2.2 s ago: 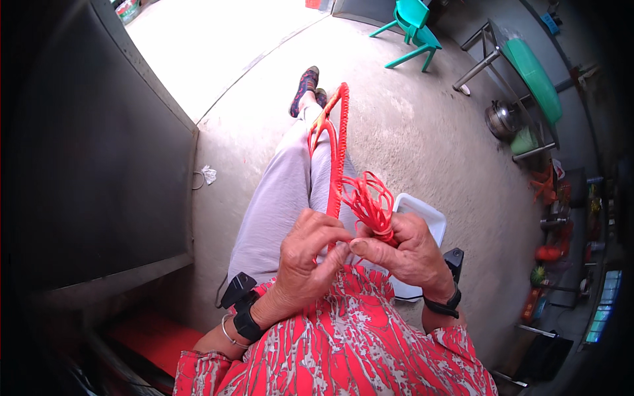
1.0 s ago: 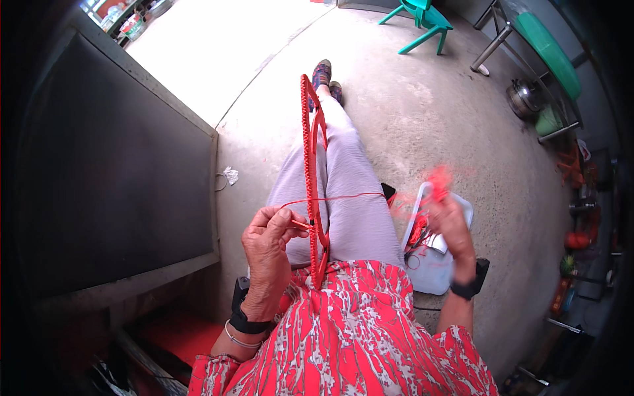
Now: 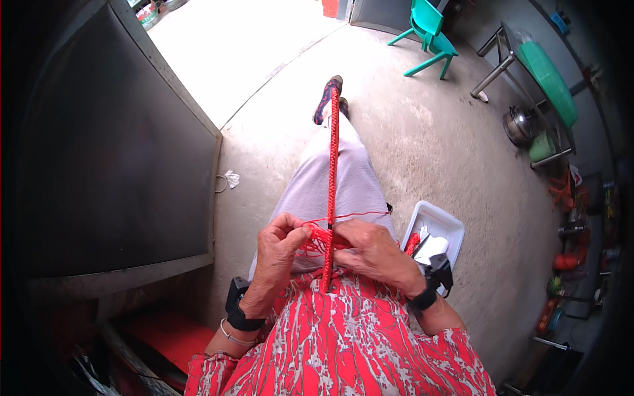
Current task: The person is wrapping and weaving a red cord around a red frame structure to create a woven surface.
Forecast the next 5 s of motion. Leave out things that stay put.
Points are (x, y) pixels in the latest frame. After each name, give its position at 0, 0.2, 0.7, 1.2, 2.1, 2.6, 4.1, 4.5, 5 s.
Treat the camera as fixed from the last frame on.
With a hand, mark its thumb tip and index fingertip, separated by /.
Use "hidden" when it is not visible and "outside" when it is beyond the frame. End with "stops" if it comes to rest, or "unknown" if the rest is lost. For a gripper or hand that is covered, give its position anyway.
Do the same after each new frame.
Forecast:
red cord-wrapped frame: (333, 186) (333, 187) (334, 186) (341, 183) (352, 185) (357, 185) (325, 187) (325, 187) (331, 181)
bundle of red cord: (322, 240) (316, 229) (360, 209) (521, 250) (449, 265) (468, 257) (340, 202) (297, 178) (329, 207)
left hand: (310, 230)/(308, 230) (302, 225)/(300, 226) (302, 219)/(298, 213) (328, 227)/(351, 229) (338, 225)/(356, 229) (346, 226)/(360, 231) (331, 210)/(323, 174) (279, 188)/(280, 178) (317, 233)/(319, 230)
right hand: (332, 250)/(338, 239) (341, 235)/(339, 217) (385, 214)/(377, 205) (529, 247)/(525, 256) (457, 264)/(456, 278) (481, 253)/(477, 267) (350, 210)/(345, 197) (374, 210)/(374, 199) (343, 247)/(336, 241)

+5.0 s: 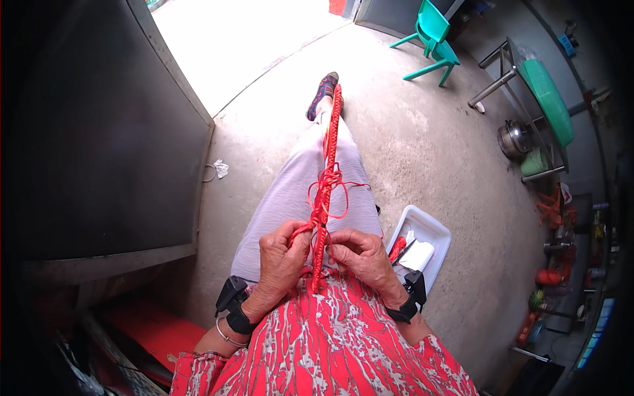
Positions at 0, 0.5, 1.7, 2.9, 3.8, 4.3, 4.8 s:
red cord-wrapped frame: (328, 180) (339, 180) (353, 186) (343, 183) (355, 184) (360, 192) (350, 187)
bundle of red cord: (321, 206) (326, 213) (433, 222) (350, 246) (458, 277) (262, 344) (223, 318)
left hand: (307, 231)/(310, 229) (323, 245)/(324, 257) (336, 236)/(351, 247) (322, 224)/(339, 233) (344, 239)/(350, 228) (345, 240)/(353, 231) (337, 240)/(345, 227)
right hand: (333, 248)/(326, 241) (334, 260)/(320, 242) (451, 222)/(435, 220) (354, 253)/(347, 255) (456, 287)/(452, 299) (289, 362)/(297, 352) (243, 329)/(253, 327)

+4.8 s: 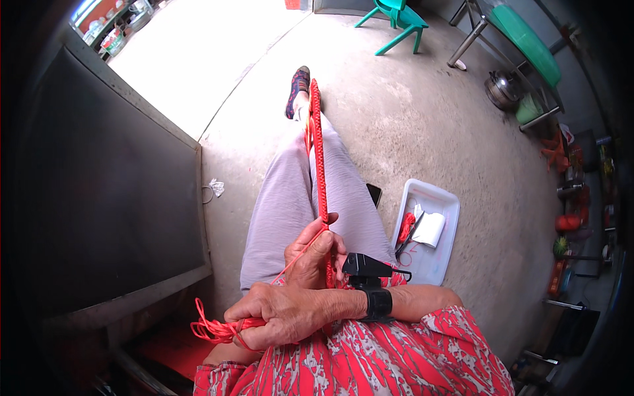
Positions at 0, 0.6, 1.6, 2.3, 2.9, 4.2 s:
red cord-wrapped frame: (321, 178) (313, 182) (281, 188) (286, 187) (288, 185) (294, 183)
bundle of red cord: (230, 329) (229, 347) (372, 215) (300, 242) (277, 232) (335, 197)
left hand: (329, 232)/(336, 217) (315, 230)/(320, 220) (256, 223)/(268, 224) (284, 244)/(290, 252) (262, 239)/(271, 245) (253, 237)/(264, 242)
right hand: (250, 336)/(259, 332) (252, 366)/(264, 355) (382, 228)/(379, 220) (298, 251)/(301, 240) (314, 233)/(311, 221) (361, 196)/(347, 184)

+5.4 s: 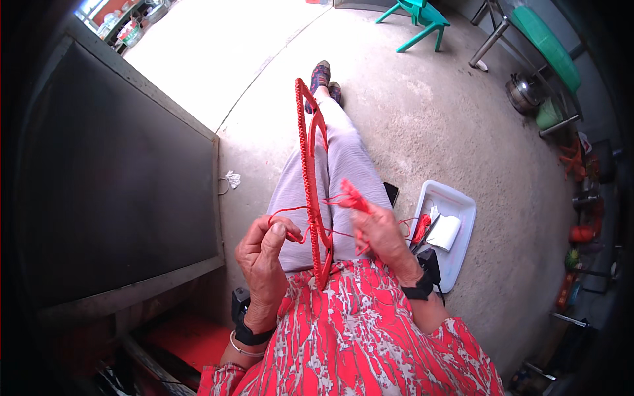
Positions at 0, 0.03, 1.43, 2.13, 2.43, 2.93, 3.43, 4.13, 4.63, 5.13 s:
red cord-wrapped frame: (311, 182) (310, 182) (329, 176) (326, 175) (325, 174) (325, 174) (317, 174) (334, 174) (372, 172) (380, 174)
bundle of red cord: (357, 204) (349, 208) (471, 222) (465, 222) (463, 224) (455, 219) (449, 212) (450, 207) (465, 220) (483, 221)
left hand: (280, 226)/(288, 228) (279, 226)/(288, 228) (317, 215)/(340, 216) (315, 210)/(332, 216) (317, 213)/(331, 218) (316, 215)/(336, 216) (309, 216)/(327, 222) (325, 219)/(336, 221) (365, 224)/(373, 221) (372, 226)/(383, 223)
right hand: (354, 214)/(346, 214) (346, 217)/(339, 220) (487, 213)/(481, 230) (478, 215)/(475, 232) (475, 211)/(469, 227) (477, 201)/(468, 208) (460, 198)/(456, 214) (457, 194)/(456, 210) (477, 202)/(473, 215) (481, 214)/(474, 218)

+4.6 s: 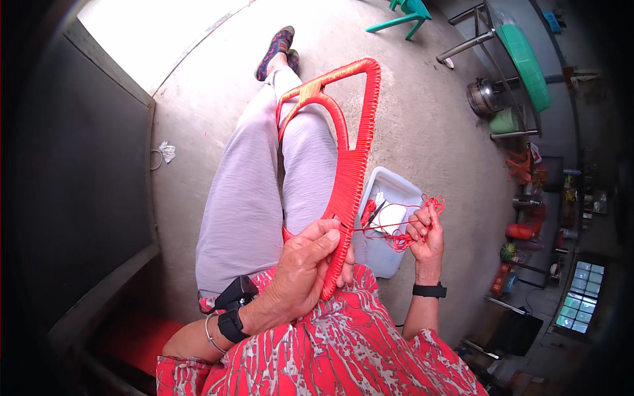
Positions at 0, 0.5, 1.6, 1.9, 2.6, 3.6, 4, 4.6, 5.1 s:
red cord-wrapped frame: (345, 170) (352, 173) (351, 173) (343, 172) (337, 171) (342, 180) (347, 181) (341, 180) (323, 174)
bundle of red cord: (422, 220) (442, 225) (383, 219) (365, 225) (357, 219) (378, 227) (375, 225) (373, 231) (356, 232)
left hand: (333, 231)/(341, 226) (342, 233)/(351, 228) (336, 235)/(345, 228) (328, 234)/(337, 239) (324, 231)/(333, 232) (324, 238)/(341, 246) (332, 239)/(344, 241) (327, 241)/(340, 244) (310, 237)/(328, 234)
right hand: (436, 204)/(431, 216) (441, 218)/(432, 220) (367, 233)/(357, 234) (356, 235)/(348, 245) (348, 230)/(341, 239) (354, 246)/(347, 241) (352, 244)/(349, 244) (350, 251)/(343, 245) (335, 254)/(328, 244)

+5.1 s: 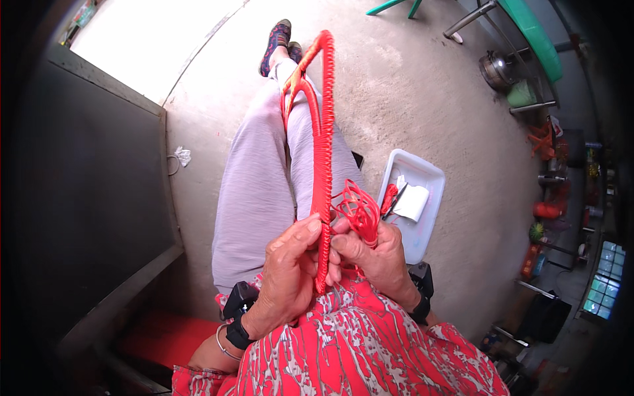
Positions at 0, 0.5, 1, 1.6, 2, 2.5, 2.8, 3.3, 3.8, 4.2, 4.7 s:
red cord-wrapped frame: (321, 158) (297, 162) (301, 164) (300, 164) (300, 161) (294, 168) (294, 168) (298, 153) (309, 153) (308, 152) (320, 153)
bundle of red cord: (362, 216) (350, 208) (347, 226) (349, 229) (360, 203) (293, 165) (259, 172) (280, 191) (290, 201) (297, 203) (471, 209)
left hand: (313, 224)/(334, 220) (305, 244)/(307, 217) (297, 237)/(312, 215) (300, 236)/(309, 227) (293, 225)/(313, 217) (326, 194)/(326, 170) (250, 173)/(262, 157) (278, 202)/(285, 202) (297, 216)/(304, 213) (307, 222)/(317, 214) (320, 221)/(329, 202)
right hand: (340, 240)/(333, 230) (326, 231)/(317, 229) (322, 252)/(314, 246) (326, 254)/(320, 245) (342, 223)/(338, 214) (326, 194)/(296, 108) (350, 199)/(331, 137) (341, 202)/(334, 198) (315, 222)/(317, 209) (324, 220)/(319, 211) (493, 229)/(487, 196)

